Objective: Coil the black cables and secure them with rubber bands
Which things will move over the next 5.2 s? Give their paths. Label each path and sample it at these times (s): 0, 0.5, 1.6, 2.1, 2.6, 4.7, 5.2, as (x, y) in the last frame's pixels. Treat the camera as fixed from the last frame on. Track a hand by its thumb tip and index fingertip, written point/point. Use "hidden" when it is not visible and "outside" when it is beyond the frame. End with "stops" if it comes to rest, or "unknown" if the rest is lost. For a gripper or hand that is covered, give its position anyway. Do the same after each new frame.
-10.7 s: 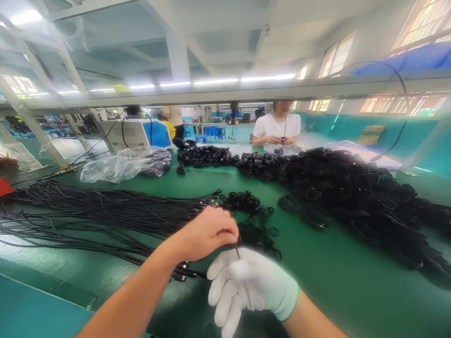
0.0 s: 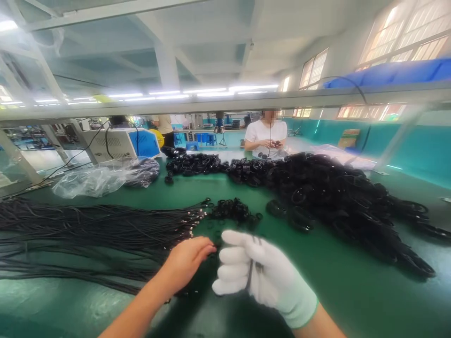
black cable: (249, 273) (226, 299) (227, 290) (220, 298) (222, 299) hidden hidden
right hand: (251, 245)/(229, 241) (223, 306)/(191, 311) (222, 288)/(203, 282) (210, 289)/(200, 279) (218, 286)/(199, 272) unknown

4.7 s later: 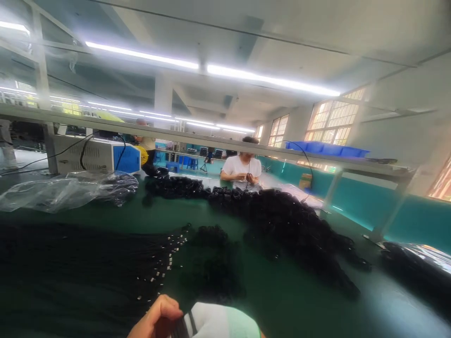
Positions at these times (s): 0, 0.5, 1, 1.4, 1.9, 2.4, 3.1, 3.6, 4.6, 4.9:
black cable: hidden hidden outside (199, 331) (203, 325) (207, 310) (206, 314) (206, 308) (222, 275) (223, 278)
black rubber band: hidden hidden hidden hidden hidden hidden hidden hidden (196, 277) (204, 292)

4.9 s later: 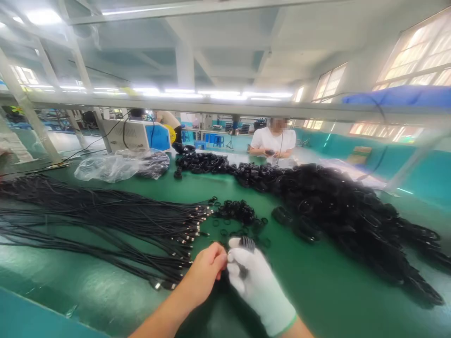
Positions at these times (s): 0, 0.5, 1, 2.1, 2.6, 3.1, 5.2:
black cable: (246, 253) (245, 262) (230, 267) (236, 269) (226, 258) (222, 263) hidden
black rubber band: (226, 261) (230, 278) (231, 287) hidden hidden hidden hidden
left hand: (228, 254)/(225, 264) (215, 290)/(217, 291) (231, 300)/(237, 257) (226, 256)/(240, 252) (223, 238)/(227, 238) (215, 256)/(219, 256) (143, 225)/(149, 225)
right hand: (234, 250)/(233, 243) (234, 281)/(228, 261) (222, 284)/(222, 244) (234, 278)/(222, 272) (227, 269)/(220, 245) (221, 278)/(215, 254) unknown

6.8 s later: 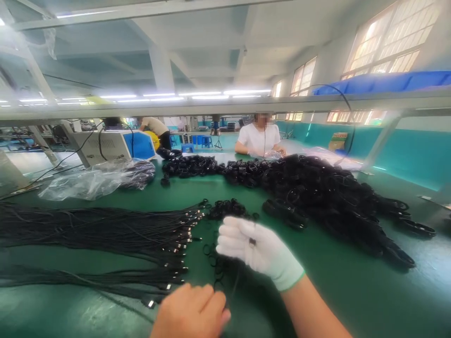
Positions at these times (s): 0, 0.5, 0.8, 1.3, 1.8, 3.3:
black cable: (237, 277) (235, 270) (231, 263) (230, 272) (215, 287) hidden
left hand: (217, 288)/(216, 292) (207, 243)/(212, 246) (213, 286)/(211, 294) (197, 254)/(200, 262) (207, 290)/(203, 290) unknown
right hand: (243, 226)/(230, 225) (237, 245)/(221, 245) (226, 247)/(214, 247) (234, 259)/(209, 249) (209, 279)/(195, 277) unknown

